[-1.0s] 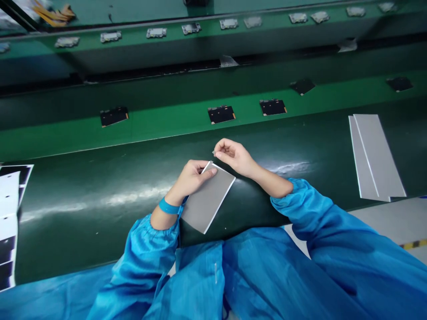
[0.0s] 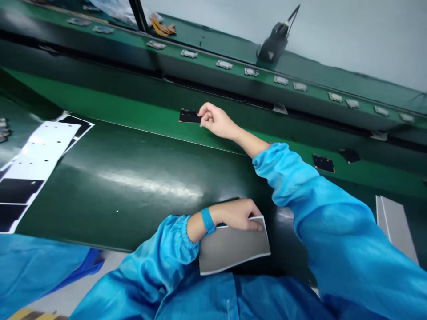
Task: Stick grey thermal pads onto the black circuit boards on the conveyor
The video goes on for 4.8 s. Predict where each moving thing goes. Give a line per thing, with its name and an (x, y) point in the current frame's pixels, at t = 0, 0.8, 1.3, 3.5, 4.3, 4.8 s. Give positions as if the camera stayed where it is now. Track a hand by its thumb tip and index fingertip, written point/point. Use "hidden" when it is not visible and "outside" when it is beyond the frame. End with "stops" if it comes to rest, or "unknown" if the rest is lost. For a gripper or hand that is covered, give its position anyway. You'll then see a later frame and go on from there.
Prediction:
grey thermal pad sheet with white backing: (234, 246) (234, 252) (234, 252) hidden hidden (239, 201)
small grey thermal pad: hidden hidden hidden hidden (244, 156) (259, 165)
left hand: (264, 232)/(255, 233) (264, 240)/(261, 242) (264, 240)/(261, 242) unknown
right hand: (203, 125)/(202, 118) (196, 123)/(192, 118) (203, 125)/(197, 123) unknown

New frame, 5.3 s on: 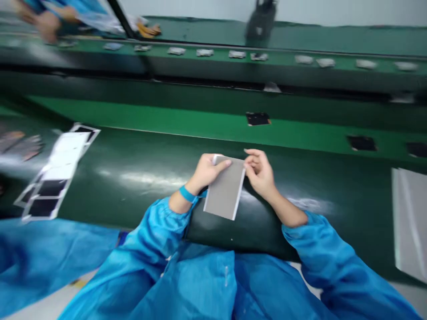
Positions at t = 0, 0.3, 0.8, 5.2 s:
right hand: (244, 165)/(246, 153) (243, 167)/(249, 155) (242, 167)/(250, 156) (237, 162)/(236, 150)

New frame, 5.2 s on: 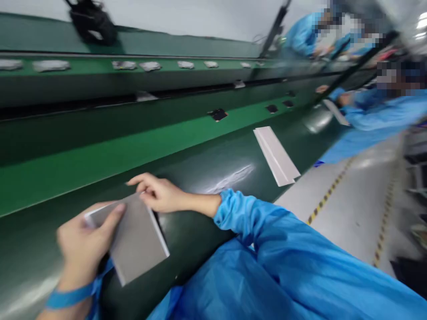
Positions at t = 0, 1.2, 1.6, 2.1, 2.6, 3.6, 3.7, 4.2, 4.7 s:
grey thermal pad sheet with white backing: (133, 238) (132, 243) (134, 243) (134, 244) (136, 248) stops
left hand: (122, 206)/(116, 211) (125, 209)/(119, 212) (126, 209)/(121, 212) (127, 209)/(125, 215) (129, 211)/(127, 218) (130, 211)/(129, 217) stops
right hand: (139, 199)/(127, 188) (143, 199)/(129, 189) (143, 201)/(129, 190) (146, 202)/(133, 191) (144, 205)/(136, 193) stops

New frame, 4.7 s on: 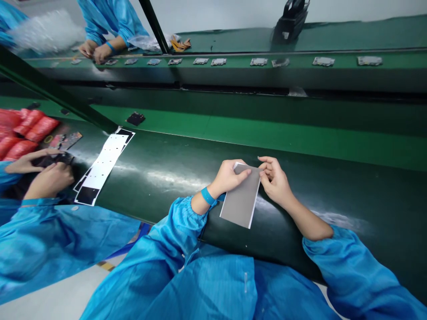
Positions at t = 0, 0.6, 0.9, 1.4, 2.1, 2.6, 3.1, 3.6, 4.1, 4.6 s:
grey thermal pad sheet with white backing: (240, 196) (241, 195) (230, 198) (227, 211) (227, 212) (225, 214) (224, 211) stops
small grey thermal pad: (259, 158) (264, 155) (285, 143) (173, 101) hidden hidden hidden hidden hidden hidden
black circuit board: (136, 118) (136, 118) (136, 118) (136, 118) (163, 123) (166, 125) hidden hidden hidden hidden
left hand: (252, 171)/(247, 173) (251, 168)/(244, 171) (240, 172)/(239, 173) (242, 189)/(241, 189) (244, 190)/(240, 191) (243, 190)/(238, 191) (242, 188)/(237, 190) (241, 186)/(237, 190) stops
right hand: (258, 173)/(259, 161) (261, 170)/(265, 158) (271, 160)/(284, 146) (182, 124)/(174, 105) (181, 128)/(170, 106) (176, 121)/(175, 121) (182, 129)/(179, 131) (187, 131)/(186, 130) (194, 131)/(193, 130) (203, 135)/(200, 132)

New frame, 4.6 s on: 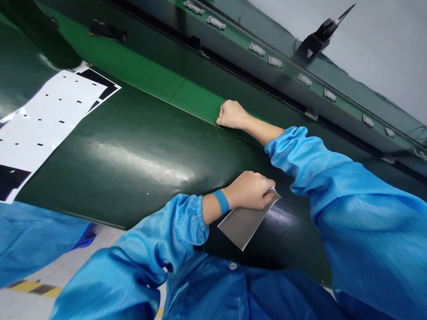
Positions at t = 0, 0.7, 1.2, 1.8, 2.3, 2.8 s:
grey thermal pad sheet with white backing: (248, 217) (254, 193) (248, 188) (247, 188) (247, 191) (248, 198)
small grey thermal pad: hidden hidden hidden (267, 159) (266, 159) (279, 133)
left hand: (268, 193)/(265, 196) (267, 167)/(258, 169) (262, 164)/(248, 166) (259, 163)/(247, 165) (262, 166)/(249, 168) (265, 174)/(258, 177)
right hand: (220, 124)/(221, 120) (274, 159)/(265, 163) (267, 167)/(264, 165) (269, 163)/(268, 160) (266, 166)/(267, 162) (278, 142)/(277, 137)

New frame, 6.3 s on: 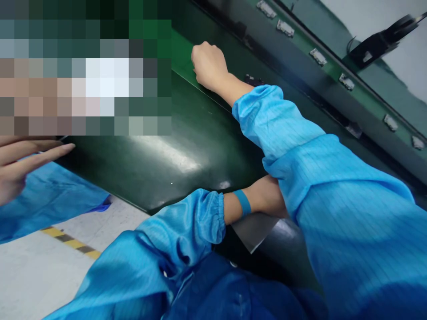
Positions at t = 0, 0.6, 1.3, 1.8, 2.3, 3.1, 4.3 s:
grey thermal pad sheet with white backing: hidden (255, 225) (257, 223) (257, 220) (258, 215) (290, 208) (284, 209)
right hand: (204, 70)/(198, 66) (210, 77)/(210, 79) (219, 87)/(222, 88) unknown

